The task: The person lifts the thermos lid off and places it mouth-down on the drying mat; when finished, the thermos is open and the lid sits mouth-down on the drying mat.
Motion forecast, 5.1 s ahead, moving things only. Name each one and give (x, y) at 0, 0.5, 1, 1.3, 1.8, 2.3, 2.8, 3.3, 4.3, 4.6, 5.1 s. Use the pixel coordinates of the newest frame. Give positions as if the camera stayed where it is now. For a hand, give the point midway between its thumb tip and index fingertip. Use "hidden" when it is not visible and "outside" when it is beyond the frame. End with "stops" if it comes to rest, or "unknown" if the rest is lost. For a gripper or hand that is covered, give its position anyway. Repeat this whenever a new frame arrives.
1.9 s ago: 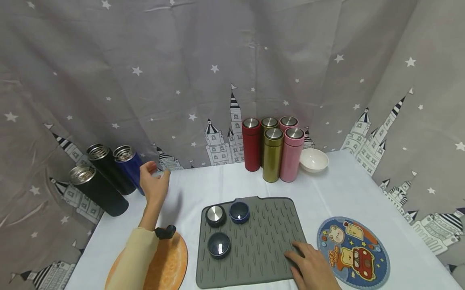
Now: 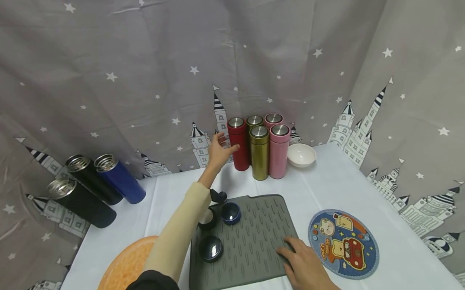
red thermos body: (239, 149) (239, 150) (235, 155) (234, 158) (220, 172) (219, 189) (214, 210) (209, 231) (212, 250) (209, 255) (206, 267)
red thermos lid with steel top: (236, 125) (236, 125) (230, 133) (228, 139) (222, 148) (234, 171) (236, 196) (252, 225) (259, 246) (258, 251) (258, 266)
left hand: (222, 139) (228, 139) (228, 144) (226, 149) (216, 160) (220, 181) (219, 202) (227, 225) (233, 246) (233, 252) (232, 266)
right hand: (270, 257) (271, 257) (271, 257) (270, 257) (270, 257) (270, 257) (269, 259) (261, 236) (245, 240) (244, 244) (243, 261)

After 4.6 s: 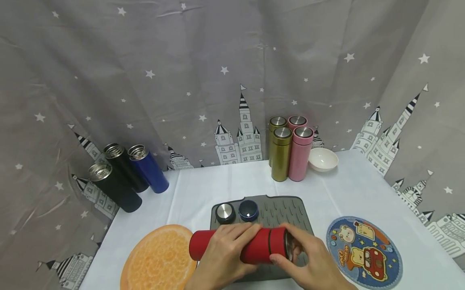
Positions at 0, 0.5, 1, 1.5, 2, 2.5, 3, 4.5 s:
red thermos body: (230, 246) (227, 257) (227, 265) (226, 272) (232, 278) (230, 278) (223, 267) (222, 264)
red thermos lid with steel top: (280, 245) (280, 258) (277, 269) (271, 277) (264, 279) (261, 280) (272, 264) (269, 260)
left hand: (253, 245) (252, 258) (252, 268) (247, 278) (245, 282) (245, 282) (247, 267) (244, 261)
right hand: (265, 238) (263, 254) (258, 265) (250, 277) (244, 281) outside (250, 254) (250, 254)

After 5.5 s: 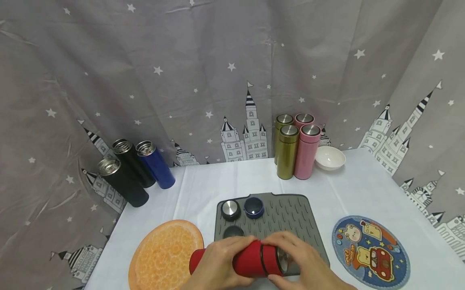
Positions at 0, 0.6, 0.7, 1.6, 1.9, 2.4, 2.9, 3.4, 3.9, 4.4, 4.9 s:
red thermos body: (227, 260) (225, 259) (225, 259) (225, 259) (224, 259) (221, 253) (210, 248) (206, 247) (205, 247) (204, 246) (201, 244)
red thermos lid with steel top: (273, 259) (271, 254) (271, 254) (274, 256) (274, 256) (277, 250) (273, 245) (260, 241) (256, 237) stops
left hand: (249, 257) (247, 257) (246, 257) (247, 256) (245, 255) (233, 250) (218, 243) (211, 243) (209, 244) (208, 243) (205, 238)
right hand: (254, 258) (254, 241) (257, 240) (253, 252) (254, 256) (259, 249) (256, 244) (246, 241) (241, 238) (242, 236) (253, 234)

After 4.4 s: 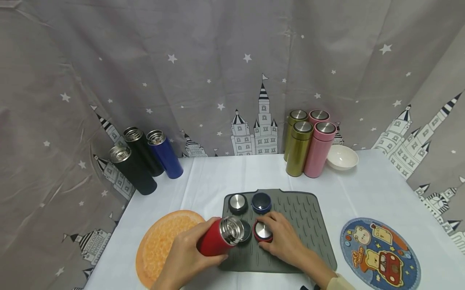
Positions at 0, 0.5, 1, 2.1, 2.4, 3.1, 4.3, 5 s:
red thermos body: (213, 240) (210, 237) (196, 223) (159, 177) (159, 172) stops
left hand: (216, 237) (213, 232) (196, 215) (149, 170) (149, 164) (145, 159) (176, 167) (233, 157)
right hand: (249, 231) (260, 230) (282, 237) (295, 257) stops

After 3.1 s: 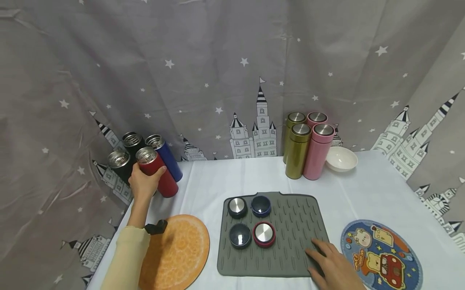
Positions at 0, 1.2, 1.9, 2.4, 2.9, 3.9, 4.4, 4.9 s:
gold thermos lid with steel top: (301, 131) (301, 131) (301, 131) (301, 131) (301, 131) (301, 132) (299, 135) (300, 144)
left hand: (144, 163) (175, 171) (231, 160) (255, 154) (273, 149) (287, 141) (288, 144) (292, 151)

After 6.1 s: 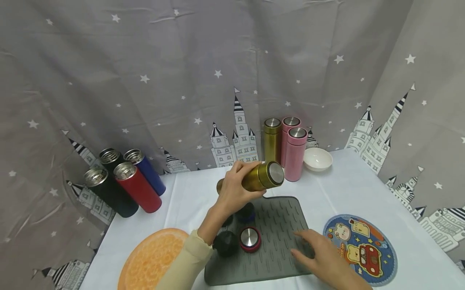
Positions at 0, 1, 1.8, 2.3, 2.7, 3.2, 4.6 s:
gold thermos body: (245, 181) (239, 201) (234, 211) (236, 219) (236, 218) (235, 219) (233, 231)
gold thermos lid with steel top: (272, 174) (280, 204) (279, 213) (279, 220) (280, 221) (279, 218) (278, 229)
left hand: (255, 177) (258, 203) (255, 213) (256, 219) (256, 220) (250, 218) (248, 229)
right hand: (281, 241) (268, 199) (265, 207) (262, 214) (262, 217) (262, 213) (259, 219)

